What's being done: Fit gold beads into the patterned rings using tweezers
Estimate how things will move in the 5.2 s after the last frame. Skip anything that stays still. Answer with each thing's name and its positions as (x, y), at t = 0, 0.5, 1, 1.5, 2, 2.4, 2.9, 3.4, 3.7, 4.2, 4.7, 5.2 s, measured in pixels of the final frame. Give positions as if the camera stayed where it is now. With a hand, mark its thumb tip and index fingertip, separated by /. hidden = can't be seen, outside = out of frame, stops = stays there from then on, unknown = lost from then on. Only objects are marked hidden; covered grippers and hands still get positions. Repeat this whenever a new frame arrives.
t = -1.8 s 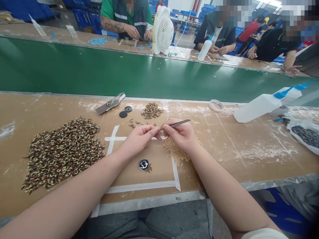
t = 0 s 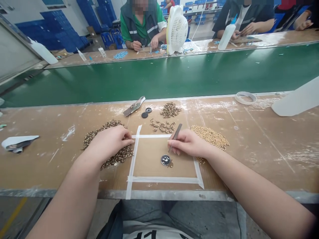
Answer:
metal tweezers: (175, 137) (172, 144) (172, 146) (172, 145) (172, 146) (183, 126) (186, 118) (185, 119) (185, 120) (184, 120) (184, 119) (190, 115)
left hand: (132, 140)/(130, 142) (140, 137)/(136, 138) (170, 122)/(169, 121) (172, 126)/(170, 127) (172, 128)/(174, 124) (174, 131)/(174, 131) (175, 132)/(174, 127) (174, 133)/(174, 127) (174, 134)/(174, 126) (174, 133)/(172, 126) stops
right hand: (168, 143)/(172, 150) (166, 152)/(172, 158) (166, 155)/(170, 159) (165, 155)/(172, 160) (165, 155)/(173, 159) (175, 129)/(175, 138) (181, 116)/(179, 124) (179, 118)/(178, 126) (178, 119)/(177, 127) (177, 119)/(177, 128) (176, 119)/(177, 128) (182, 114)/(181, 122)

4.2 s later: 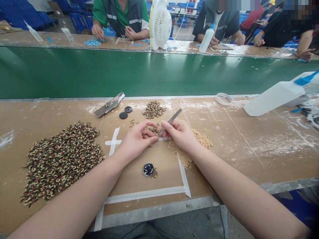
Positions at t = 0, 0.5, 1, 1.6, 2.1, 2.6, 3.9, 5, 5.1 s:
metal tweezers: (170, 122) (170, 122) (176, 117) (185, 111) (181, 113) (177, 118) (184, 120) (179, 122) (169, 131)
small patterned ring: (158, 136) (157, 136) (157, 133) (156, 130) (155, 128) (156, 127) (157, 130) (134, 120) hidden
left hand: (159, 138)/(157, 129) (159, 137)/(157, 130) (159, 135)/(155, 130) (155, 132)/(154, 131) (156, 130)/(153, 128) (156, 130)/(154, 131) (158, 129)/(159, 137) (135, 124)/(133, 129) (113, 137)/(107, 138)
right hand: (161, 122)/(162, 131) (160, 122)/(162, 132) (168, 116)/(166, 124) (176, 110)/(173, 118) (174, 112)/(181, 122) (170, 121)/(180, 128) (174, 122)/(170, 128) (169, 123)/(166, 132) (163, 131)/(161, 139)

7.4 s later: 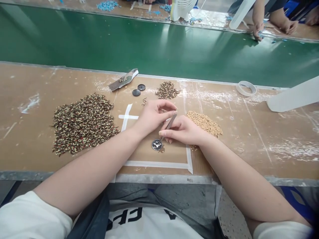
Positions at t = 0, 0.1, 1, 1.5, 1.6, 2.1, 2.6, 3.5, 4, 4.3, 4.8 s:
metal tweezers: (168, 127) (169, 127) (194, 99) (193, 100) (193, 99) (188, 100) (189, 101) (189, 101) (196, 95) (191, 99) (189, 100)
left hand: (176, 112)/(176, 111) (176, 112)/(176, 110) (178, 114)/(174, 109) (178, 115)/(174, 108) (178, 115)/(173, 108) (176, 112)/(168, 107) (176, 115)/(170, 109) stops
right hand: (160, 135)/(168, 142) (160, 134)/(167, 141) (187, 95)/(184, 104) (185, 97)/(183, 106) (184, 97)/(183, 107) (183, 98)/(180, 106) (183, 98)/(184, 109) (181, 100)/(181, 111) (192, 92)/(189, 100) (185, 98)/(182, 104) (183, 100)/(182, 104)

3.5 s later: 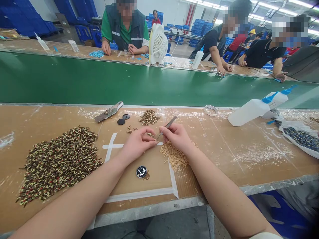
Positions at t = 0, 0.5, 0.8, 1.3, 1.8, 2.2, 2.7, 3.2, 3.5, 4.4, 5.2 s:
metal tweezers: (166, 128) (172, 122) (169, 125) (168, 125) (167, 126) (167, 126) (167, 127) (176, 124) (176, 131) (173, 131) (171, 127)
small patterned ring: (157, 140) (154, 135) (154, 135) (154, 135) (155, 135) (155, 135) (155, 135) (151, 131) (152, 133) stops
left hand: (158, 142)/(154, 137) (157, 138)/(153, 136) (157, 137)/(152, 135) (157, 137)/(153, 137) (157, 138)/(153, 136) (157, 138)/(153, 136) (157, 138)/(154, 136) (152, 133)/(152, 132) (152, 133)/(155, 135) (155, 131)/(153, 138) (155, 131)/(154, 141)
right hand: (160, 128)/(162, 136) (168, 120)/(167, 126) (164, 125)/(163, 129) (163, 126)/(163, 129) (162, 126)/(162, 129) (162, 127)/(162, 130) (161, 127)/(162, 132) (169, 124)/(167, 127) (166, 132)/(164, 131) (164, 131)/(162, 133) (166, 125)/(163, 131)

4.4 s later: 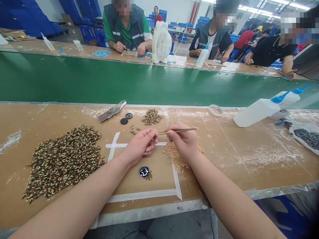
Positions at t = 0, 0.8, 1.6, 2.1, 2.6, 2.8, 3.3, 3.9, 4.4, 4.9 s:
metal tweezers: (177, 131) (175, 127) (151, 154) (163, 141) (172, 127) stops
left hand: (158, 131)/(156, 138) (158, 131)/(157, 141) (154, 133)/(148, 133) (159, 133)/(157, 134) (159, 136)/(159, 134) (159, 137)/(158, 134) stops
right hand: (168, 131)/(166, 134) (170, 125)/(167, 132) (143, 162)/(154, 167) (158, 141)/(158, 148) (171, 120)/(169, 129) (171, 120)/(168, 128) (170, 120)/(169, 129) (168, 121)/(168, 130) stops

